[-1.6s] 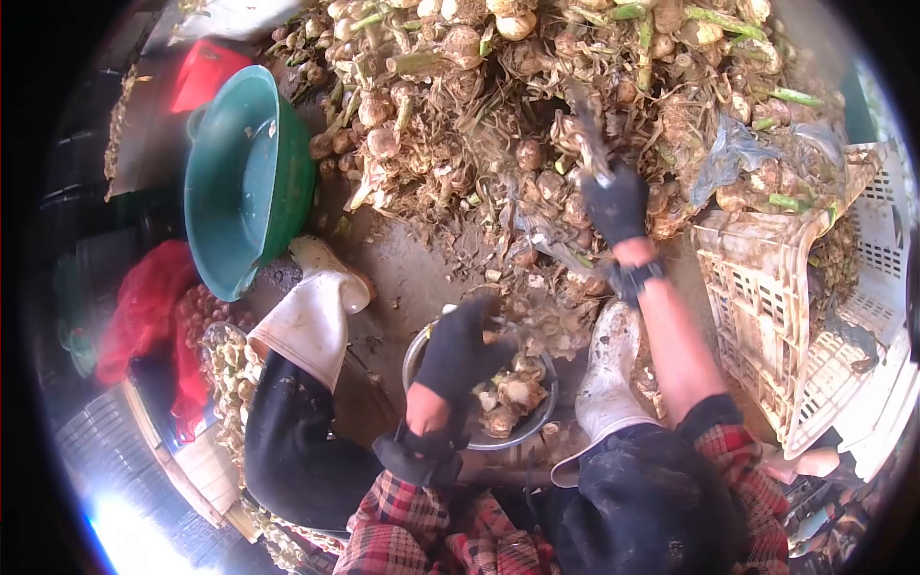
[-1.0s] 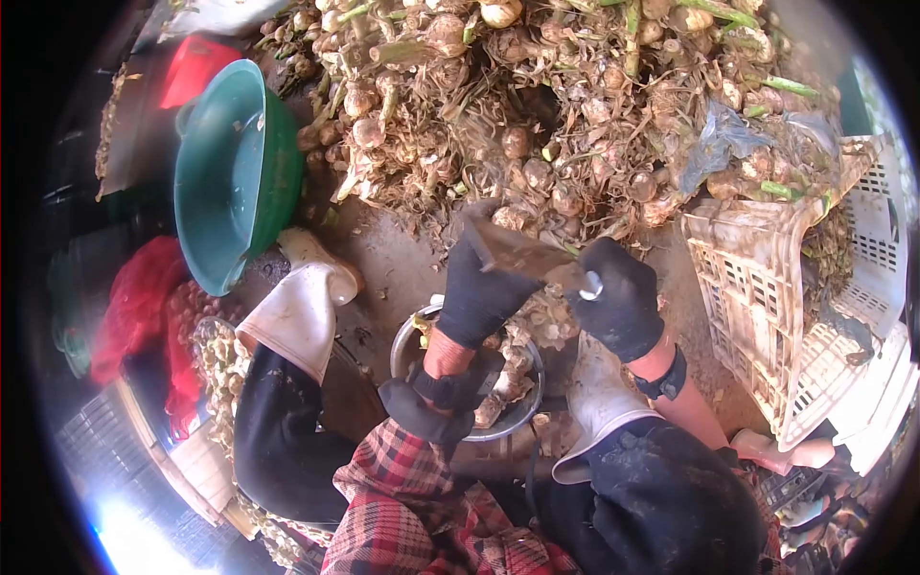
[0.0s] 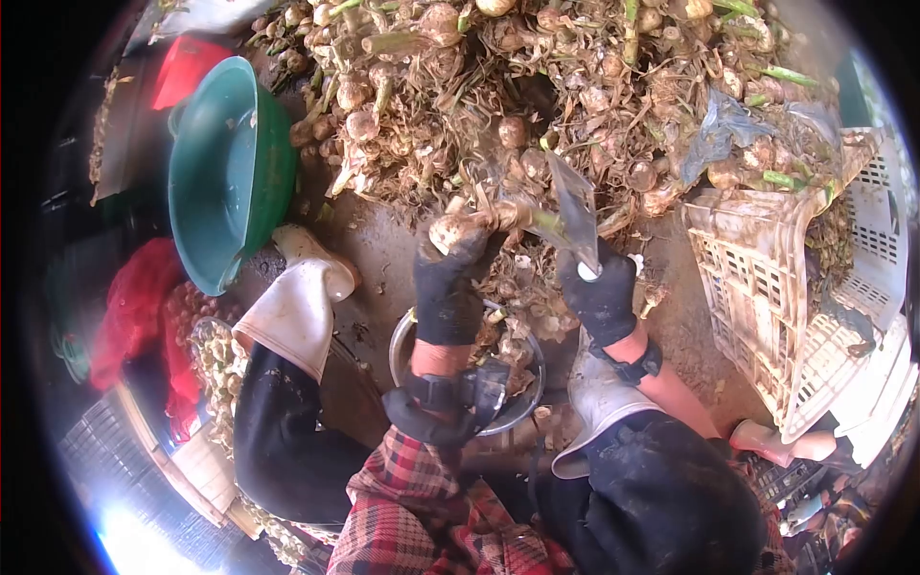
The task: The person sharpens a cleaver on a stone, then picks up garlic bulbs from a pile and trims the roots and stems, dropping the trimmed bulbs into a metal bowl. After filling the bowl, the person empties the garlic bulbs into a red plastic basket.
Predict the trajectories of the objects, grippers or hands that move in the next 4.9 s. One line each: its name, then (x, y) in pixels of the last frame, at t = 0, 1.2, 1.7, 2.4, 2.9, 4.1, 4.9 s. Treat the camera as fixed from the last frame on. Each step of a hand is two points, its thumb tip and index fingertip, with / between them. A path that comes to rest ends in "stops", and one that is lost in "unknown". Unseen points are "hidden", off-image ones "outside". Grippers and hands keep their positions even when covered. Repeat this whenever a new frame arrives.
steel cleaver: (575, 208) (578, 188) (520, 281) (554, 228) (553, 230) (599, 213) (531, 286)
garlic bulb: hidden (530, 227) (533, 242) (505, 253) (509, 257) hidden hidden
left hand: (478, 235)/(473, 205) (558, 257)/(533, 206) (545, 278)/(545, 271) (538, 269)/(507, 227) (517, 270)/(522, 246) (560, 281)/(526, 229) (567, 313)/(559, 292)
right hand: (566, 248)/(575, 255) (575, 270)/(598, 247) (574, 288)/(580, 266) (593, 256)/(601, 254) (562, 274)/(574, 267) (589, 270)/(608, 265) (593, 277)/(599, 268)

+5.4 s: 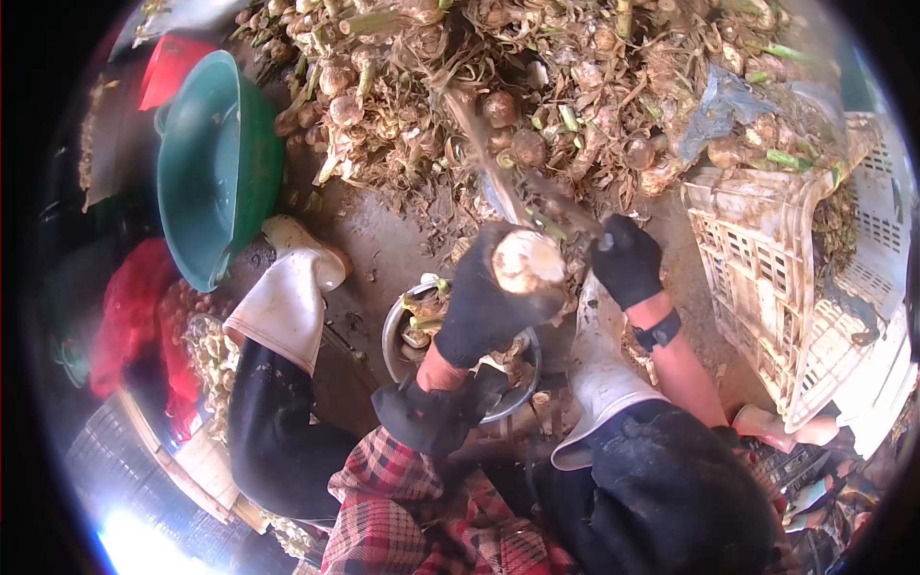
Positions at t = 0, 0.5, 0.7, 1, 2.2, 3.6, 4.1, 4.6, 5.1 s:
steel cleaver: (558, 204) (569, 187) (551, 277) (542, 215) (716, 353) (573, 179) (491, 256) (611, 175) (782, 258)
garlic bulb with long dry leaf: (526, 262) (466, 239) (483, 317) (483, 361) (483, 361) hidden hidden hidden hidden
large rough garlic bulb: hidden hidden hidden hidden (497, 198) (485, 212) (503, 214) (517, 216) (694, 329)
left hand: (559, 290)/(525, 231) (472, 257)/(468, 217) (479, 348)/(498, 286) (473, 258)/(452, 240) (514, 219)/(481, 202) (512, 235)/(479, 178) (526, 246)/(486, 184) (546, 261)/(512, 178) (684, 408)/(703, 265)
right hand: (597, 243)/(602, 234) (555, 232)/(568, 237) (554, 266)/(561, 266) (547, 262)/(560, 258) (703, 392)/(717, 376) (559, 250)/(568, 238) (569, 268)/(572, 253) (576, 245)/(589, 224) (684, 353)/(705, 312)

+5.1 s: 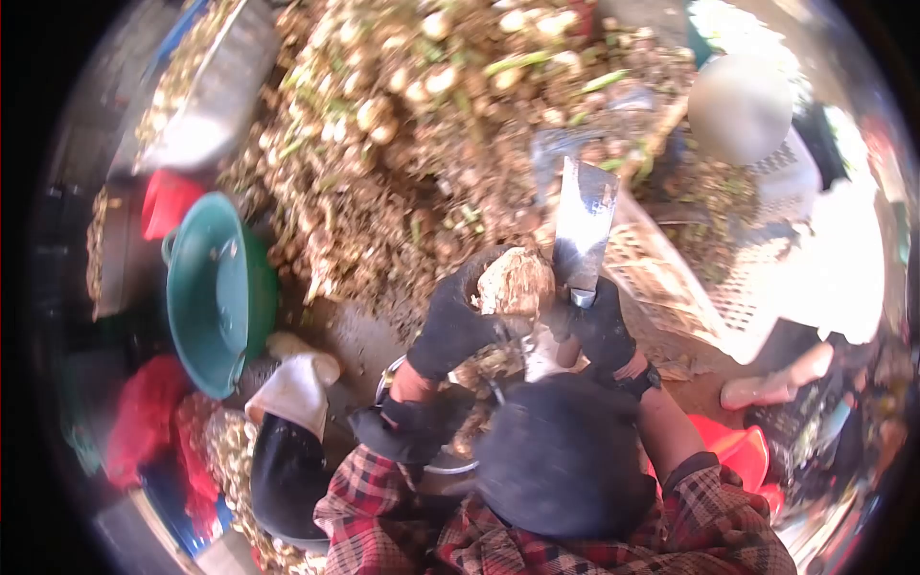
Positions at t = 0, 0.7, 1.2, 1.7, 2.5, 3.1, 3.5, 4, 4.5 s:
steel cleaver: (584, 224) (734, 368) (746, 342) (704, 320) (710, 344) (582, 260) (561, 260) (498, 265) (419, 236)
large rough garlic bulb: (515, 283) (863, 391) (812, 442) (802, 444) hidden (107, 260) hidden hidden hidden
left hand: (532, 329)/(511, 251) (841, 420)/(881, 362) (801, 461)/(827, 419) (792, 460)/(817, 420) unknown
right hand: (542, 311)/(550, 284) (705, 390)/(698, 391) (696, 410)/(698, 397) (670, 368)/(674, 362) (673, 381)/(680, 381) (438, 207)/(452, 205) (460, 247)/(472, 246) (509, 299)/(521, 293) (445, 256)/(448, 237)

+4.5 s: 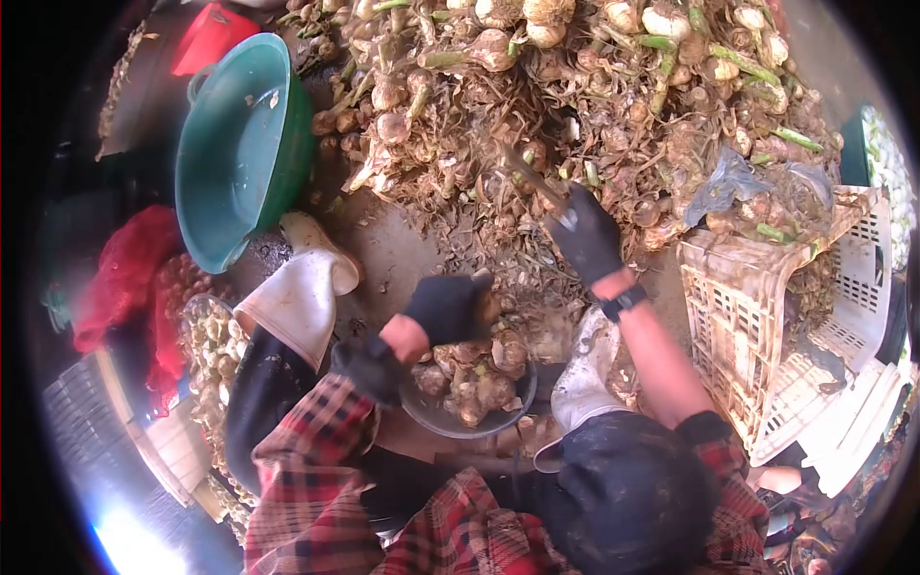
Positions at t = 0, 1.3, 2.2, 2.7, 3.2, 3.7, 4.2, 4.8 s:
steel cleaver: (532, 178) (581, 236) (609, 216) (557, 232) (597, 211) (524, 266) (552, 250) (564, 227)
garlic bulb: (486, 305) (529, 232) (518, 218) (526, 280) hidden hidden hidden hidden
garlic bulb: hidden hidden (583, 256) (583, 256) (583, 256) (545, 241) (549, 285) (528, 252)
left hand: (487, 326)/(484, 295) (546, 257)/(529, 192) (551, 243)/(524, 199) (514, 306)/(539, 263) (550, 290)/(535, 237) (556, 285)/(558, 241) (556, 311)/(558, 276) (531, 277)/(531, 252)
right hand: (554, 219)/(567, 198) (590, 271)/(604, 266) (613, 266)/(621, 269) (569, 275)/(583, 275) (561, 267)/(582, 252) (573, 291)/(588, 281) (585, 286)/(593, 278) (570, 271)/(577, 274)

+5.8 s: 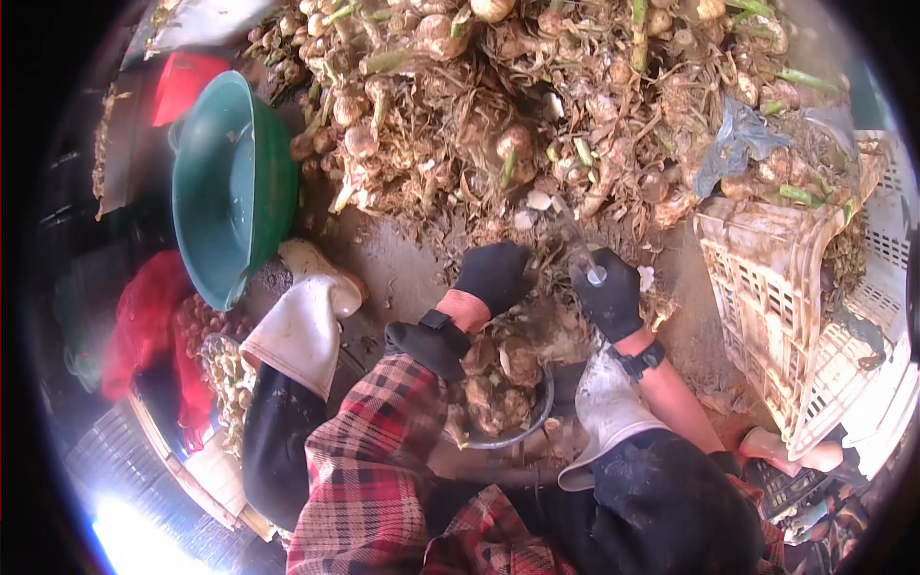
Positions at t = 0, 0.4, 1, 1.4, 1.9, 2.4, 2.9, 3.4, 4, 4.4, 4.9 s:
steel cleaver: (572, 230) (591, 215) (606, 207) (625, 203) (509, 284) (578, 242) (558, 222) (552, 252) (581, 226) (591, 230) (516, 267)
garlic bulb with stem: (515, 144) (514, 178) (513, 238) (534, 244) (528, 246) (568, 321) (515, 260) hidden hidden hidden hidden
garlic bulb: hidden hidden (498, 165) (498, 165) (498, 165) (498, 165) (498, 165) (498, 165) (505, 188) (511, 204) (517, 225)
left hand: (526, 273)/(519, 251) (528, 160)/(527, 135) (518, 260)/(503, 206) (546, 258)/(528, 211) (546, 280)/(516, 213) (583, 348)/(565, 278) (520, 277)/(509, 239) (491, 230)/(485, 194) (503, 200)/(489, 160) (502, 188)/(477, 163) (539, 263)/(499, 192)
right hand: (574, 268)/(588, 266) (589, 257)/(601, 257) (573, 263)/(587, 254) (568, 270)/(579, 249) (584, 305)/(587, 290) (606, 278)/(613, 271) (573, 273)/(583, 275) (568, 296)/(579, 293) (583, 278)/(596, 278) (590, 278)/(603, 282) (576, 291)/(592, 278)

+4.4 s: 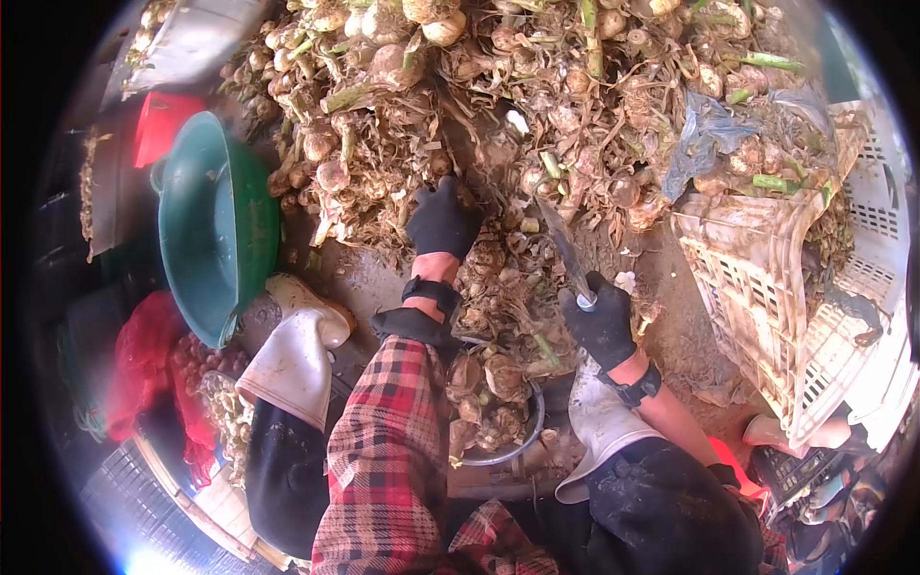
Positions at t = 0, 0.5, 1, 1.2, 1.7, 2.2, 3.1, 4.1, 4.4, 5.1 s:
steel cleaver: (562, 244) (486, 292) (544, 250) (553, 279) (562, 251) (523, 301) (489, 297) (543, 252) (552, 192) (550, 282)
garlic bulb: (478, 229) (486, 248) (509, 315) (504, 294) (458, 280) (489, 411) hidden hidden hidden hidden
garlic bulb: hidden hidden hidden hidden hidden (480, 271) (505, 269) (483, 295) (510, 409) hidden
left hand: (473, 210)/(447, 187) (511, 283)/(465, 218) (534, 351)/(525, 300) (533, 331)/(509, 274) (490, 305)/(462, 257) (460, 429)/(500, 360) (521, 295)/(488, 246) (483, 306)/(486, 272) (498, 428)/(516, 383) (526, 278)/(504, 240)
right hand: (566, 293)/(579, 294) (549, 310)/(562, 296) (590, 291)/(595, 279) (591, 306)/(601, 301) (574, 297)/(583, 301) (542, 320)/(550, 317) (548, 317)/(557, 302) (556, 291)/(564, 294) (561, 236)/(581, 238) (561, 321)/(579, 314)

